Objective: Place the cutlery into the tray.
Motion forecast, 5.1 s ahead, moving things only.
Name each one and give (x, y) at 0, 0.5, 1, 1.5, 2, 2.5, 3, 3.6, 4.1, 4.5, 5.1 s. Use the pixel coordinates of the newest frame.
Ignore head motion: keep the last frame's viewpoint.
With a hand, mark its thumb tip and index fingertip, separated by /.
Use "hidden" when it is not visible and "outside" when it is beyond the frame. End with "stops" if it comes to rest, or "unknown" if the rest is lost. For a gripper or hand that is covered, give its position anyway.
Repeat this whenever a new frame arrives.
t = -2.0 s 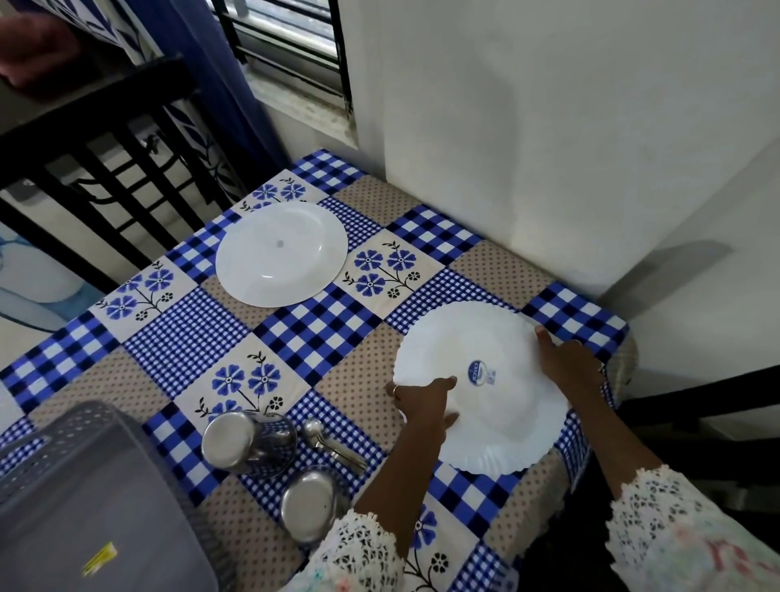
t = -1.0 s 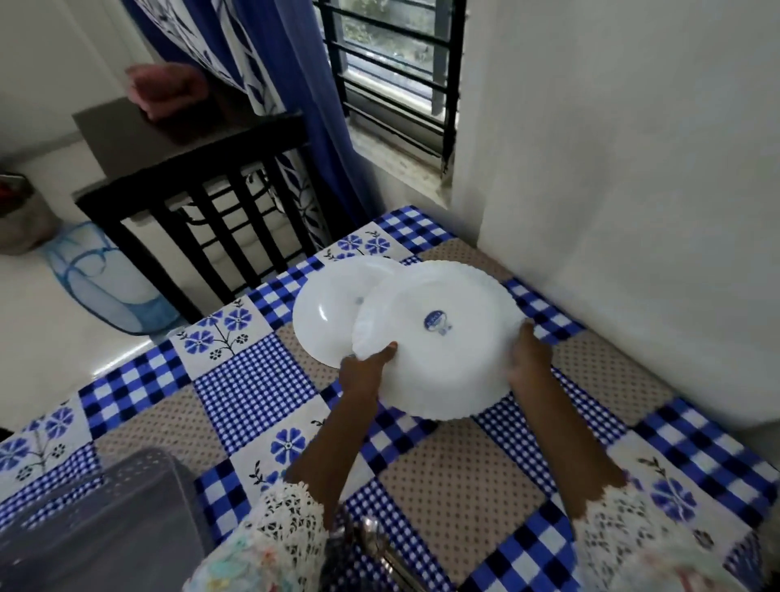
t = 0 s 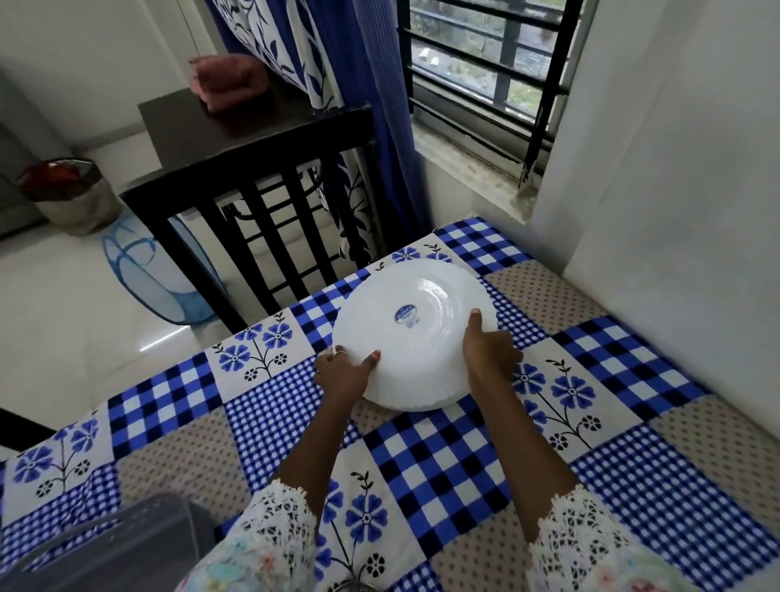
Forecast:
white scalloped plate with blue sticker: (414, 333) (413, 331) (254, 384) outside outside outside stops
plain white plate: (414, 339) (413, 339) (268, 365) outside (207, 578) (262, 504) stops
left hand: (372, 348)/(334, 346) (363, 343)/(333, 342) (78, 366)/(186, 357) outside outside outside unknown
right hand: (479, 311)/(499, 342) (457, 323)/(474, 331) (246, 444)/(237, 417) outside outside outside outside outside outside outside outside

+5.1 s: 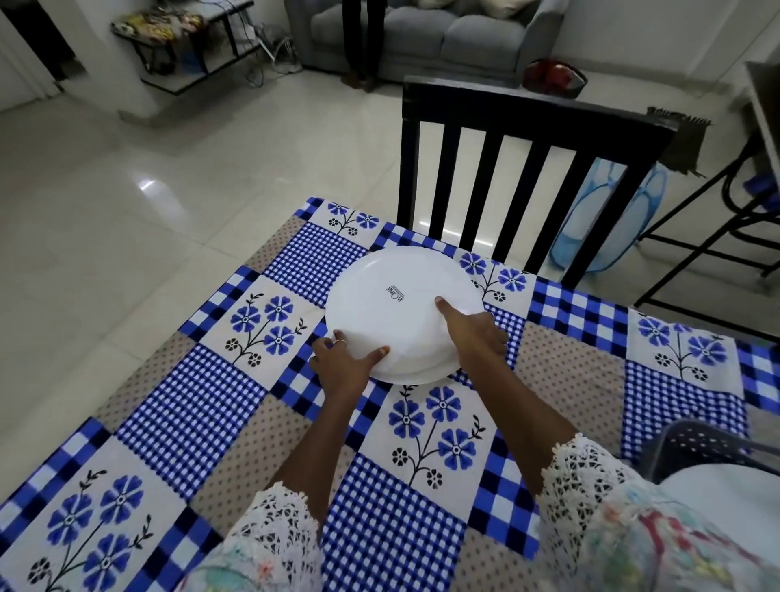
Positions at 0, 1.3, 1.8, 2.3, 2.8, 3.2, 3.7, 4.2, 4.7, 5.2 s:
white plate with black logo: (403, 311) (698, 548) outside hidden hidden hidden hidden hidden hidden hidden
plain white plate: (407, 321) (765, 590) outside outside outside stops
left hand: (380, 344)/(332, 332) (638, 491)/(640, 463) outside outside outside outside outside outside outside outside
right hand: (443, 298)/(481, 326) outside outside outside outside outside outside outside outside outside

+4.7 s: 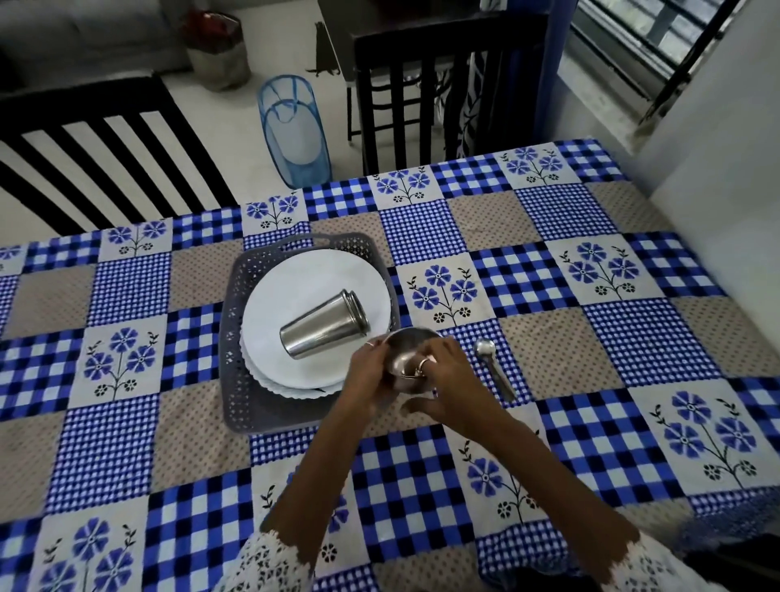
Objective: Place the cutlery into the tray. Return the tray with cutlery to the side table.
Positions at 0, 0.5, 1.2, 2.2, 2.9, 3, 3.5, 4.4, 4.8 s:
white scalloped plate with blue sticker: (314, 332) (314, 332) (314, 332) (301, 375) outside outside outside outside outside
plain white plate: (317, 319) (317, 319) (317, 319) (306, 362) outside outside outside outside outside
stacked steel tumblers: (324, 323) (324, 323) (324, 323) (291, 311) outside outside outside outside outside
small steel bowls: (412, 359) (324, 356) (297, 335) (259, 371) outside outside outside outside outside
bunch of steel spoons: (495, 369) (489, 349) (352, 341) (320, 366) outside outside outside outside outside
grey perforated plastic tray: (311, 332) (311, 332) (311, 332) (300, 368) outside outside outside outside outside
left hand: (395, 344)/(406, 342) (307, 355)/(312, 335) (297, 361)/(293, 388) (189, 432)/(169, 456) outside unknown
right hand: (405, 409)/(404, 365) (484, 352)/(484, 343) (344, 321)/(358, 310) (322, 257)/(336, 276) outside outside outside outside outside

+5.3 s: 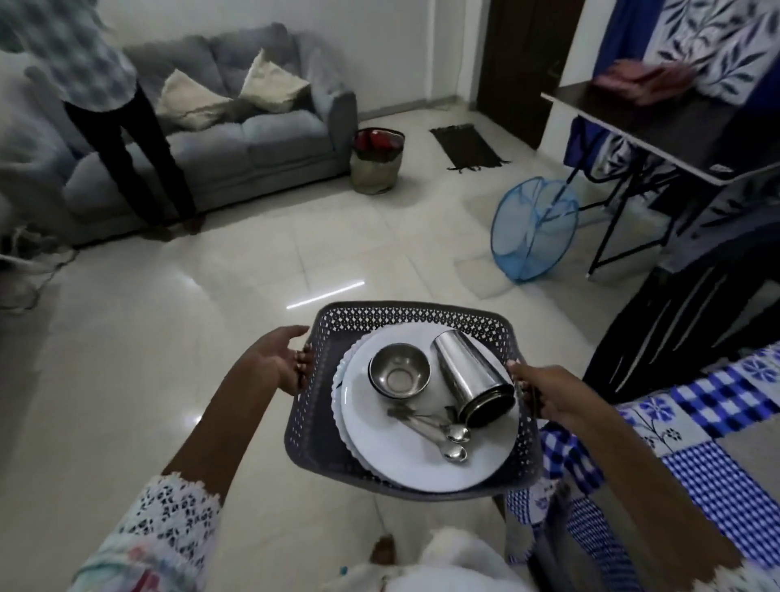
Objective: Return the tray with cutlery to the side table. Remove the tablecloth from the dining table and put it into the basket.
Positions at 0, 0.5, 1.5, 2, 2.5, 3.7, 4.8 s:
white scalloped plate with blue sticker: (419, 410) (482, 230) (673, 127) (726, 121) (734, 124) hidden hidden
plain white plate: (430, 406) (490, 213) (691, 94) (748, 92) (755, 98) outside hidden
stacked steel tumblers: (472, 377) (523, 218) (711, 124) (760, 122) (760, 125) hidden hidden
small steel bowls: (399, 371) (476, 207) (676, 114) (728, 111) (734, 114) hidden hidden
bunch of steel spoons: (433, 431) (485, 240) (670, 134) (724, 128) (731, 129) hidden hidden
grey perforated plastic tray: (413, 399) (482, 208) (685, 90) (742, 89) (749, 95) outside hidden
left hand: (318, 329)/(306, 344) (430, 180)/(422, 181) (651, 94)/(649, 87) (692, 96)/(701, 89) (702, 99)/(710, 93) outside outside
right hand: (503, 359)/(518, 376) (545, 219)/(554, 225) (728, 130)/(728, 135) (779, 135)/outside (766, 135)/(768, 140) outside (699, 445)/(709, 478)

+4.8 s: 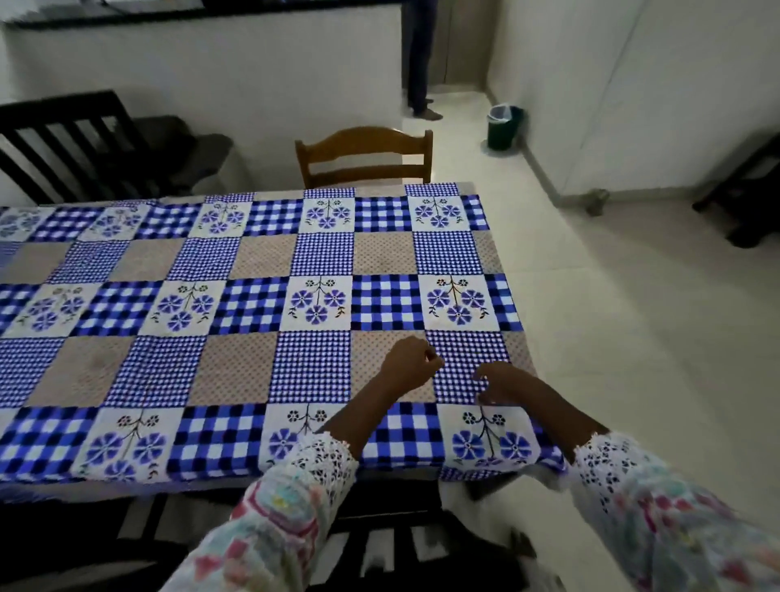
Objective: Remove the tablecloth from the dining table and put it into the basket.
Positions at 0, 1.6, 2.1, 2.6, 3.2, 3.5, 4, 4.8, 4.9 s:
blue patchwork tablecloth: (256, 323) (217, 320) (216, 321) (216, 332) (230, 320) (237, 332) (219, 352) (201, 363) (202, 369)
left hand: (440, 359)/(429, 367) (411, 309)/(396, 312) (392, 290)/(373, 287) (395, 262)/(394, 254) (425, 231)/(389, 231) (429, 240)/(420, 239) (447, 214)/(423, 235) (397, 272)/(388, 291) (399, 288)/(382, 310)
right hand: (478, 394)/(478, 376) (470, 292)/(467, 289) unknown

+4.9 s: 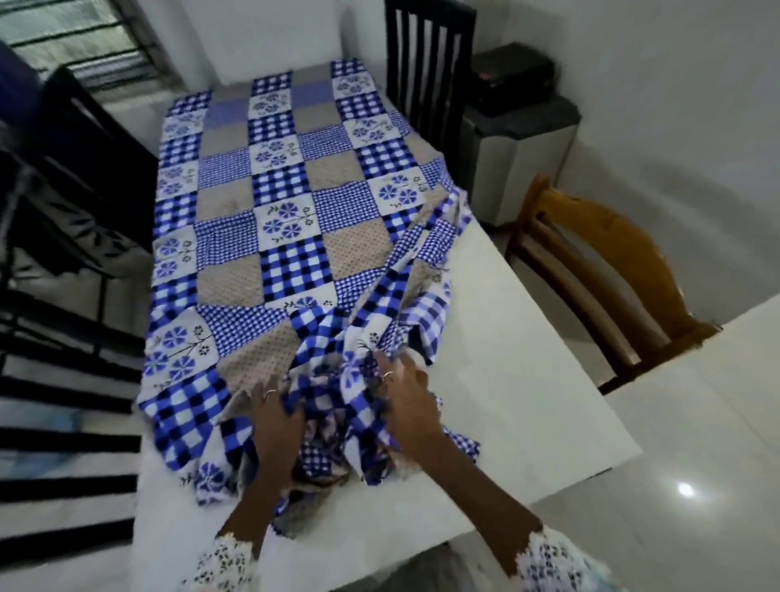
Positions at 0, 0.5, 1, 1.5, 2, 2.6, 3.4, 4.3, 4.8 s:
blue patchwork tablecloth: (299, 262) (300, 245) (298, 253) (263, 259) (273, 266) (272, 286) (303, 301) (318, 298) (316, 326)
left hand: (310, 397)/(286, 387) (330, 363)/(317, 347) (326, 413)/(328, 368) (281, 359)/(283, 364) (287, 349)/(283, 359) (331, 418)/(319, 366) (263, 368)/(224, 352) (318, 393)/(311, 362) (270, 377)/(273, 380)
right hand: (398, 395)/(384, 354) (362, 398)/(377, 374) (352, 332)/(372, 304) (323, 404)/(330, 368) (343, 401)/(343, 366) (326, 316)/(347, 284) (354, 407)/(355, 402) (367, 321)/(378, 313) (337, 435)/(342, 377)

